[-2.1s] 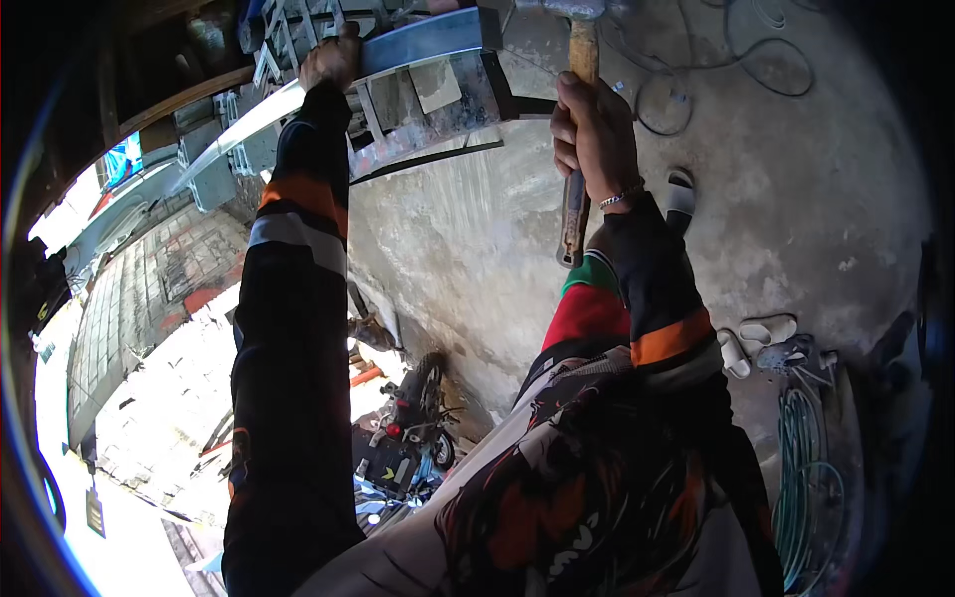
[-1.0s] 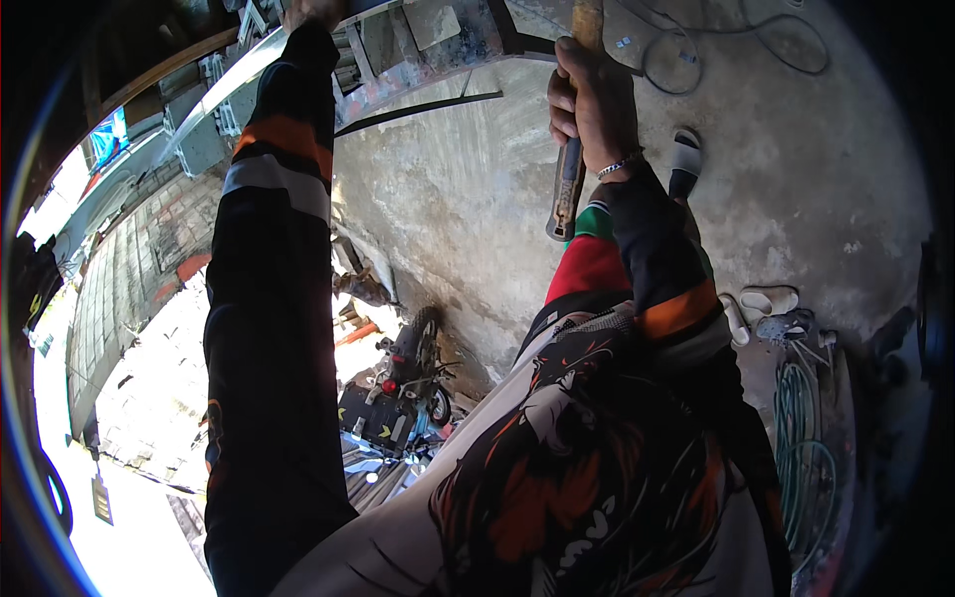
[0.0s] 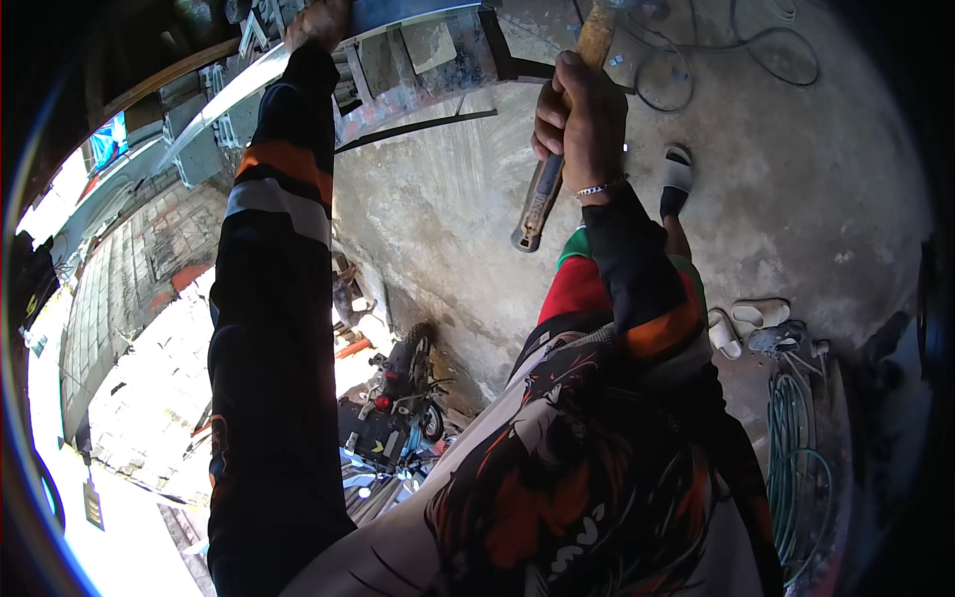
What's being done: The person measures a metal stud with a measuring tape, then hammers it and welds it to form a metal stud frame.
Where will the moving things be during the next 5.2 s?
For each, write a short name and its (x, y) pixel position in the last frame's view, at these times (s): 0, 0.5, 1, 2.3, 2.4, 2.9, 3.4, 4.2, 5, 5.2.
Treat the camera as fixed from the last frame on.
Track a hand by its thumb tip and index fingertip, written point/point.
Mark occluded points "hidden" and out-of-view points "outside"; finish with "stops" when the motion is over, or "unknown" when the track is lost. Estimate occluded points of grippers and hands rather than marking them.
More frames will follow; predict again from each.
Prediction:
ball-peen hammer: (564, 116) (565, 119) (551, 122) (572, 94) (571, 103) (569, 107) (564, 114) (561, 112) (553, 137) (553, 133)
right hand: (565, 57)/(561, 92) (565, 63)/(561, 97) (538, 67)/(543, 99) (572, 20)/(569, 53) (552, 31)/(557, 62) (544, 43)/(549, 75) (564, 44)/(559, 78) (537, 59)/(543, 89) (546, 71)/(552, 101) (549, 69)/(552, 101)

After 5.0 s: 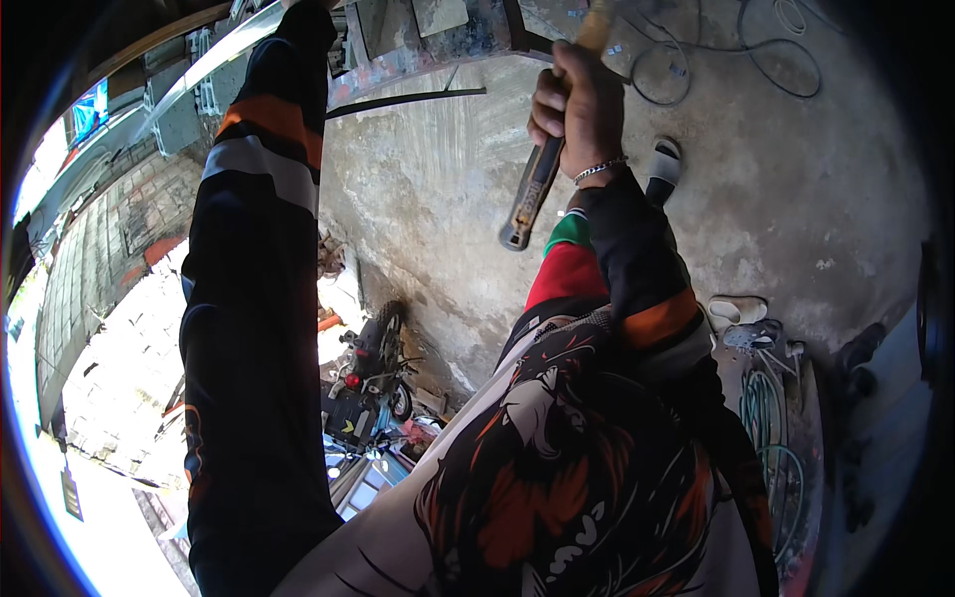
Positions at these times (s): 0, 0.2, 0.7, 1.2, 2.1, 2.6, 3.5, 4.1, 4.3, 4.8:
ball-peen hammer: (561, 112) (561, 108) (557, 103) (570, 105) (582, 80) (567, 88) (555, 102) (552, 104) (564, 97) (577, 86)
right hand: (561, 45)/(563, 77) (565, 44)/(563, 77) (544, 41)/(550, 76) (566, 45)/(568, 79) (559, 14)/(567, 41) (547, 27)/(553, 55) (551, 48)/(552, 77) (531, 59)/(536, 84) (540, 47)/(547, 75) (563, 32)/(568, 58)

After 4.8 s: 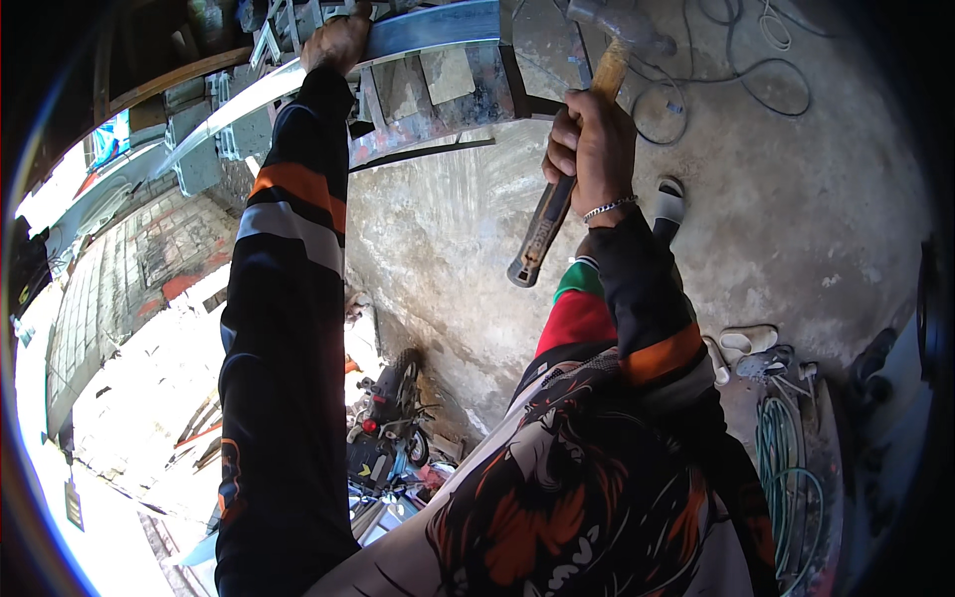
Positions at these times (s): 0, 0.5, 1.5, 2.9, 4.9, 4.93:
ball-peen hammer: (576, 149) (568, 144) (572, 148) (570, 153) (616, 204) (616, 205)
left hand: (354, 25)/(350, 22) (362, 5)/(344, 22) (349, 30)/(350, 19) (363, 11)/(346, 27) (376, 71)/(386, 31) (377, 75)/(388, 36)
right hand: (561, 98)/(566, 123) (552, 91)/(560, 116) (556, 95)/(559, 117) (564, 93)/(572, 119) (605, 162)/(604, 175) (603, 162)/(603, 175)

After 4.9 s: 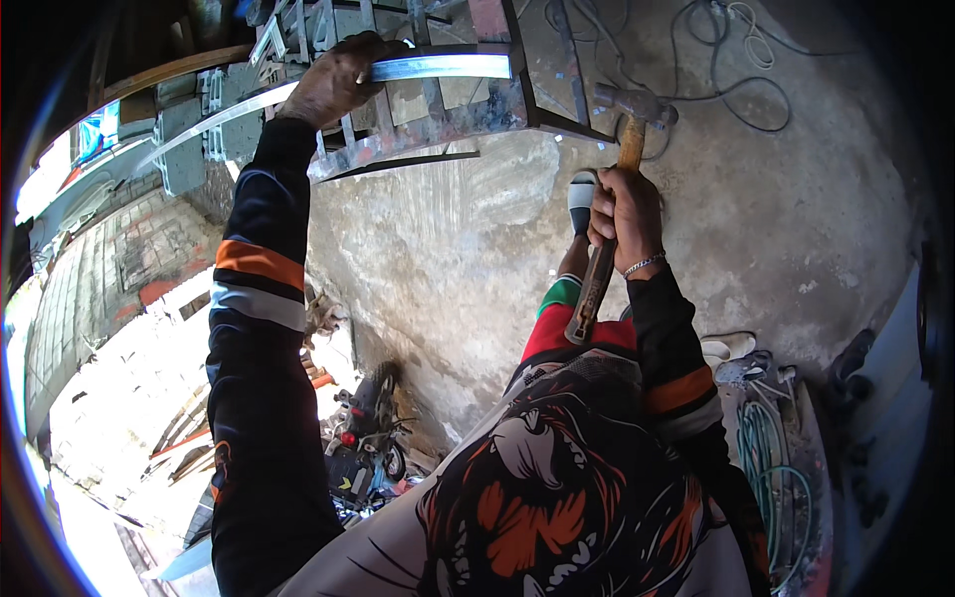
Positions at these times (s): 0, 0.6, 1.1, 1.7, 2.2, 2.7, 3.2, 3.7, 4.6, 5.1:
ball-peen hammer: (613, 212) (581, 213) (569, 202) (559, 199) (565, 186) (565, 186) (548, 192) (548, 196) (561, 181) (565, 167)
left hand: (387, 76)/(403, 38) (427, 49)/(403, 58) (410, 16)/(391, 36) (403, 21)/(381, 31) (402, 22)/(386, 30) (394, 22)/(383, 32) (396, 15)/(376, 33) (391, 17)/(379, 31) (400, 9)/(379, 29) (405, 11)/(382, 34)
right hand: (603, 172)/(602, 184) (572, 166)/(571, 188) (558, 153)/(556, 175) (553, 145)/(555, 174) (555, 131)/(555, 154) (554, 134)/(553, 159) (540, 148)/(542, 172) (531, 154)/(534, 183) (548, 128)/(550, 154) (544, 118)/(546, 140)

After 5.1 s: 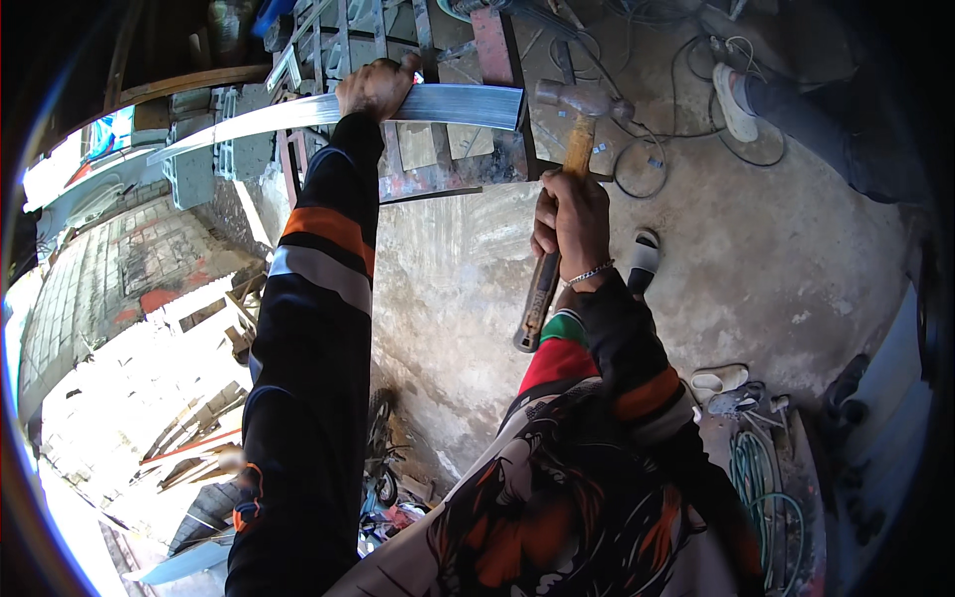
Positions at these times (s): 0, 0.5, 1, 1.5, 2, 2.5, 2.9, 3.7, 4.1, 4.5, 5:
ball-peen hammer: (561, 219) (560, 218) (556, 222) (631, 228) (753, 273) (724, 321) (685, 255) (579, 274) (583, 266) (585, 260) (572, 249)
long silver metal stud: (266, 119) (266, 118) (261, 116) (251, 120) (256, 123) (251, 128) (261, 129) (285, 123) stops
left hand: (418, 55)/(394, 74) (411, 58)/(389, 78) (412, 58)/(391, 83) (414, 58)/(393, 85) (445, 58)/(422, 87) (422, 54)/(412, 78) (442, 49)/(423, 65) (437, 41)/(421, 55) stops
right hand: (544, 172)/(545, 193) (549, 168)/(550, 194) (541, 175)/(544, 201) (625, 177)/(622, 198) (747, 279)/(751, 265) (710, 325)/(713, 324) (679, 204)/(670, 231) (615, 205)/(584, 217) (616, 204)/(588, 222) (621, 199)/(591, 220) (620, 190)/(589, 214)

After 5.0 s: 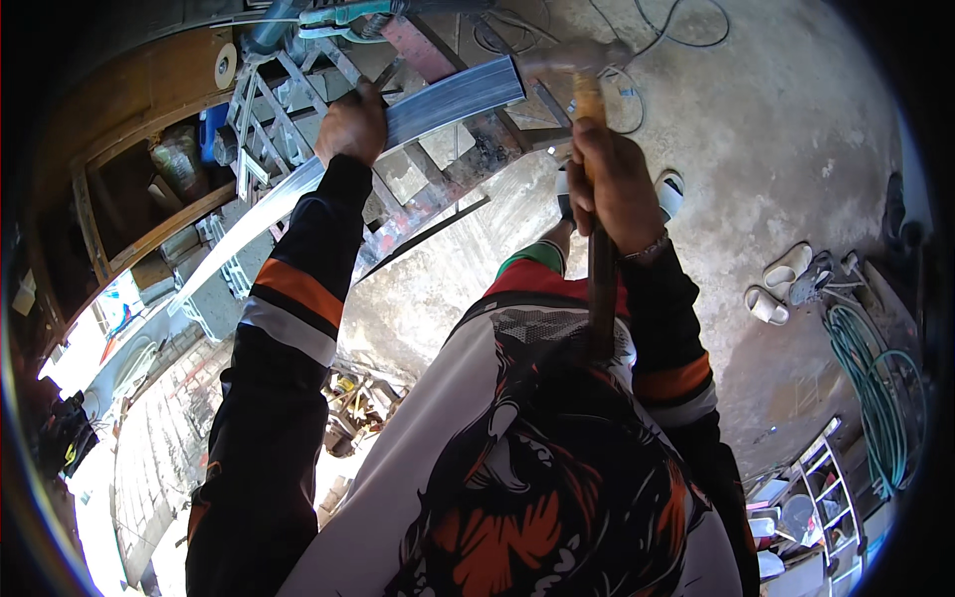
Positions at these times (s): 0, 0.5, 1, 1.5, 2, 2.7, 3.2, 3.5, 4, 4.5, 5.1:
ball-peen hammer: (598, 197) (611, 177) (605, 175) (607, 186) (610, 206) (597, 214) (620, 205) (723, 209) (613, 154) (392, 152) (309, 86)
long silver metal stud: (264, 212) (264, 215) (267, 216) (265, 214) (264, 213) (262, 218) (261, 218) (257, 218) (252, 213) (245, 223) (245, 223)
left hand: (368, 80)/(358, 103) (371, 78)/(362, 102) (368, 80)/(361, 104) (369, 81)/(359, 103) (368, 80)/(357, 103) (367, 80)/(360, 104) (386, 85)/(377, 108) (403, 83)/(411, 91) (391, 97)/(363, 94) (445, 290)/(428, 291) (385, 308)/(378, 307)
right hand: (611, 115)/(595, 155) (591, 100)/(584, 139) (586, 98)/(578, 137) (597, 101)/(588, 141) (592, 130)/(588, 170) (589, 151)/(582, 187) (607, 148)/(613, 180) (714, 125)/(711, 157) (571, 160)/(596, 145) (384, 177)/(394, 149) (314, 93)/(294, 86)

